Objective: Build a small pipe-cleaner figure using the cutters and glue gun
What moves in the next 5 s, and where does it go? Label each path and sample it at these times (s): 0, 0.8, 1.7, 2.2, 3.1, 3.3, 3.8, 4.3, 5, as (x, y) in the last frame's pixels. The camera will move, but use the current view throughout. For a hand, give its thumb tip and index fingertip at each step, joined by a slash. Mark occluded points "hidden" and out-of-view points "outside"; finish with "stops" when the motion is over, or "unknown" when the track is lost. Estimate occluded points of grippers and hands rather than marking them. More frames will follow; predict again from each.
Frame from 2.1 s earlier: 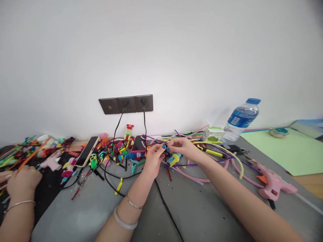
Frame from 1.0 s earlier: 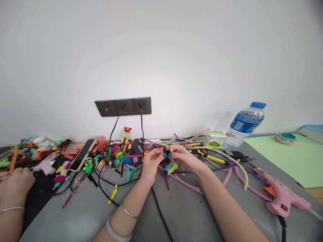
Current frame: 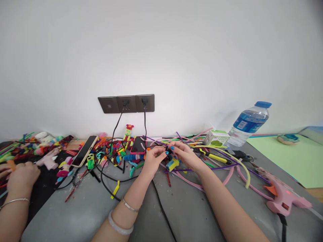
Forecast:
left hand: (169, 152)/(167, 152) (166, 151)/(165, 152) (165, 148)/(164, 149) (165, 149)/(163, 149) (166, 149)/(166, 147) stops

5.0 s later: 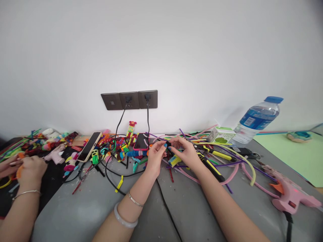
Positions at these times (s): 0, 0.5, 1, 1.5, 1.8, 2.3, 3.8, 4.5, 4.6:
left hand: (168, 144)/(166, 143) (168, 145)/(166, 143) (168, 146)/(162, 145) (168, 145)/(162, 146) (169, 145)/(162, 147) (169, 145)/(162, 147) (167, 145)/(163, 144) stops

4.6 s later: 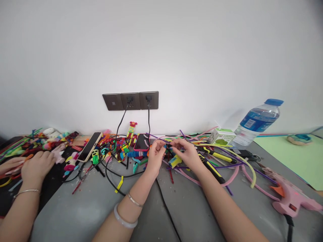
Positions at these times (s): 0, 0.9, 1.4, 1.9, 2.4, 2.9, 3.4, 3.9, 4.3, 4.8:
small dark pipe-cleaner figure: (168, 147) (169, 147) (172, 146) (166, 148) (172, 146) (173, 149) (174, 150) (169, 147) stops
left hand: (167, 146)/(165, 145) (169, 146)/(168, 144) (172, 147)/(171, 144) (166, 144)/(165, 143) (171, 146)/(172, 145) (174, 149)/(174, 149) (176, 153)/(175, 153) (172, 148)/(171, 147) stops

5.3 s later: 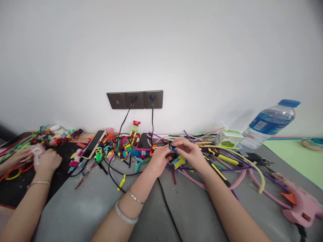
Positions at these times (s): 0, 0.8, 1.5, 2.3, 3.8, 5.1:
left hand: (173, 148)/(174, 147) (174, 149)/(177, 146) (178, 153)/(180, 151) (179, 152)/(179, 152) (173, 147)/(175, 149) (175, 148)/(174, 145)
right hand: (175, 149)/(173, 146) (174, 149)/(172, 148) (177, 145)/(173, 143) (179, 143)/(177, 145) (174, 148)/(174, 150) (176, 147)/(177, 149)

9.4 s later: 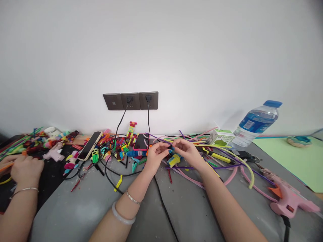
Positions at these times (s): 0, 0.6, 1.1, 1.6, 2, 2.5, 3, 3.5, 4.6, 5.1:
right hand: (172, 147)/(173, 147) (172, 147)/(173, 147) (173, 144)/(171, 147) (172, 147)/(173, 147) (173, 146)/(174, 147) (173, 148)/(175, 147) (173, 147)/(173, 144) (171, 147)/(171, 140) (172, 148)/(172, 144) (172, 148)/(171, 147)

